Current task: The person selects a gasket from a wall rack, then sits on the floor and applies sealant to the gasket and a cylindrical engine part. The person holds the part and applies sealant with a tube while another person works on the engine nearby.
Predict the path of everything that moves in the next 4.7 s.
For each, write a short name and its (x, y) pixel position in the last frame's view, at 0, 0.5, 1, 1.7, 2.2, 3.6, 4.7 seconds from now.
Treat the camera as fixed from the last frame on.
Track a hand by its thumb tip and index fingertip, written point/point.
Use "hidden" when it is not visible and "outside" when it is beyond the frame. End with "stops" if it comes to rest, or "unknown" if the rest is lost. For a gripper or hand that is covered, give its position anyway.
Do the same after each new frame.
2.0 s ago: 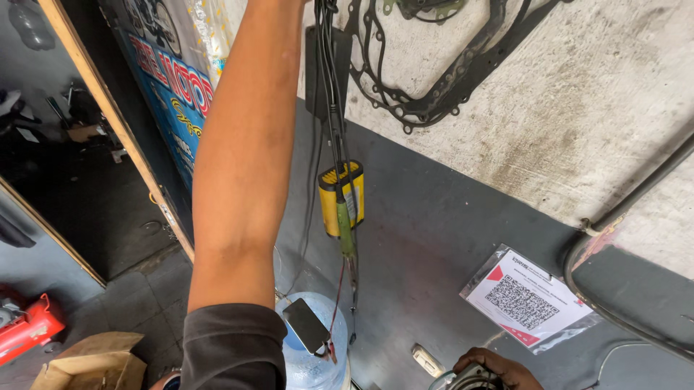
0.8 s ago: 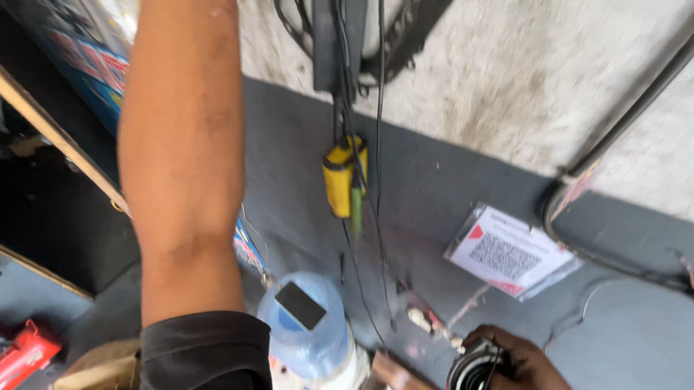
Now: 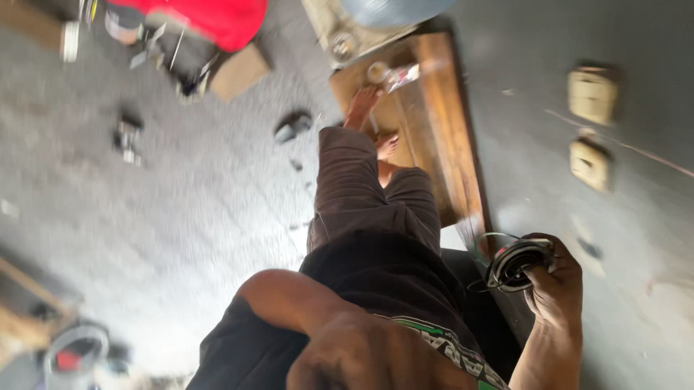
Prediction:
round metal engine cover: (518, 264) (458, 231) (366, 161) (345, 147) (346, 144) (296, 96) (123, 106)
green ring gasket: (497, 251) (444, 220) (361, 153) (343, 142) (353, 150) (289, 59) (88, 91)
black rubber O-ring: (484, 282) (430, 246) hidden hidden (357, 152) (319, 74) hidden
right hand: (526, 264)/(529, 240) (462, 231)/(465, 211) (372, 166)/(383, 146) (357, 151)/(371, 135) (369, 143)/(374, 136) (286, 50)/(273, 34) outside

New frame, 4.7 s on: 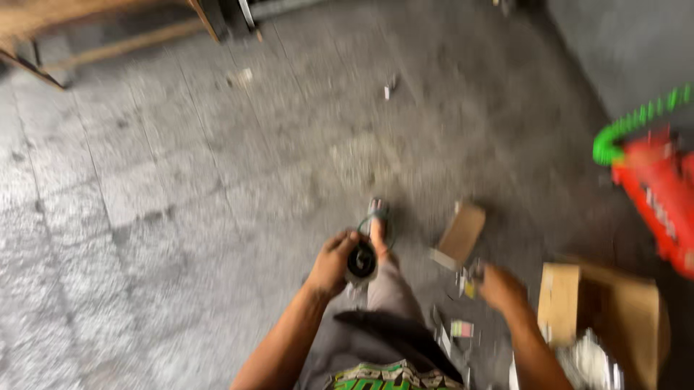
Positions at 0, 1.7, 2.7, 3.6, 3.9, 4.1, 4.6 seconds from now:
round metal engine cover: (361, 261) (331, 27) (254, 70) (219, 120) (256, 140) (251, 149) (234, 168)
green ring gasket: (376, 230) outside (233, 54) (175, 92) hidden hidden hidden
left hand: (354, 235)/(364, 237) (320, 14)/(323, 18) (239, 64)/(237, 68) (203, 125)/(198, 129) (244, 147)/(242, 153) (239, 155)/(238, 160) (217, 173)/(220, 177)

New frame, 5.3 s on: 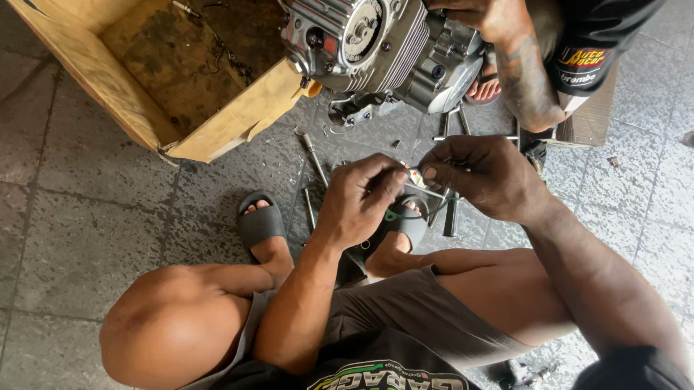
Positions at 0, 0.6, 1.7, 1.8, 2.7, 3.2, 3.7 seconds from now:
green ring gasket: (406, 199) (409, 179) (419, 173) (417, 175) (401, 175) (381, 177) (364, 187)
left hand: (406, 177)/(407, 179) (402, 173)/(401, 172) (404, 167)/(400, 170) (400, 168)/(397, 175) (382, 175)/(380, 179) (364, 179)/(361, 182) (349, 183)/(347, 186)
right hand: (430, 175)/(424, 171) (423, 178)/(421, 174) (487, 62)/(498, 44) (460, 69)/(470, 37) (441, 64)/(449, 10) unknown

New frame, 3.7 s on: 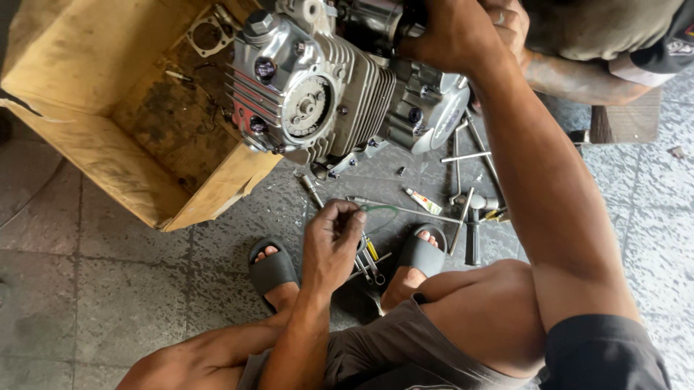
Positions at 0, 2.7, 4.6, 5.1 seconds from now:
green ring gasket: (377, 217) (417, 209) (415, 208) (410, 209)
left hand: (361, 214)/(360, 217) (403, 214)/(399, 217) (398, 214)/(396, 216) (392, 213)/(389, 216)

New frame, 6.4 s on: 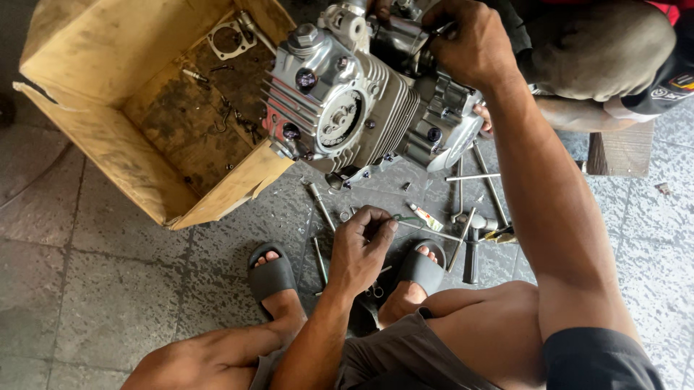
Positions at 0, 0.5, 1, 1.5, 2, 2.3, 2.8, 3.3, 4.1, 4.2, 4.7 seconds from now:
green ring gasket: (410, 221) (413, 218) (390, 192) (382, 210) (361, 205) (368, 216) (387, 215) (382, 218) (398, 191) (400, 189) (361, 196)
left hand: (394, 223)/(391, 227) (397, 222)/(393, 225) (368, 202)/(371, 202) (377, 216)/(376, 209) (342, 217)/(340, 211) (353, 220)/(352, 209) (360, 211)/(362, 206) (351, 206)/(354, 209) (372, 180)/(376, 176) (371, 178)/(375, 176) (333, 181)/(341, 183)
right hand: (437, 38)/(428, 19) (442, 35)/(439, 25) (468, 43)/(460, 52) (391, 218)/(389, 203) (387, 210)/(384, 196) (380, 220)/(384, 200) (412, 201)/(406, 184) (406, 213)/(401, 197) (444, 143)/(441, 153) (429, 159)/(427, 158) (386, 185)/(380, 166)

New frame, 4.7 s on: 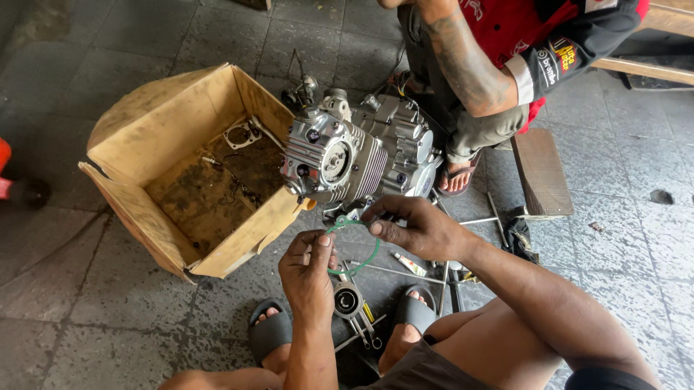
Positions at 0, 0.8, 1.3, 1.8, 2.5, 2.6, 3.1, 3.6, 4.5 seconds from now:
green ring gasket: (352, 247) (342, 253) (347, 256) (371, 245) (370, 258) (367, 268) (361, 263) (371, 270) (360, 264)
left hand: (326, 237)/(333, 239) (317, 242)/(322, 245) (324, 241)/(330, 245) (340, 237)/(347, 238) (372, 245)/(372, 245) (363, 247)/(362, 248) (348, 249)/(350, 247) (354, 245)/(356, 252) (342, 244)/(343, 248)
right hand: (373, 230)/(366, 220) (349, 249)/(343, 231) (349, 249)/(345, 232) (396, 234)/(385, 228) (391, 253)/(386, 244) (382, 253)/(378, 246) (376, 254)/(375, 249) (375, 255)/(379, 252) (368, 256)/(368, 247)

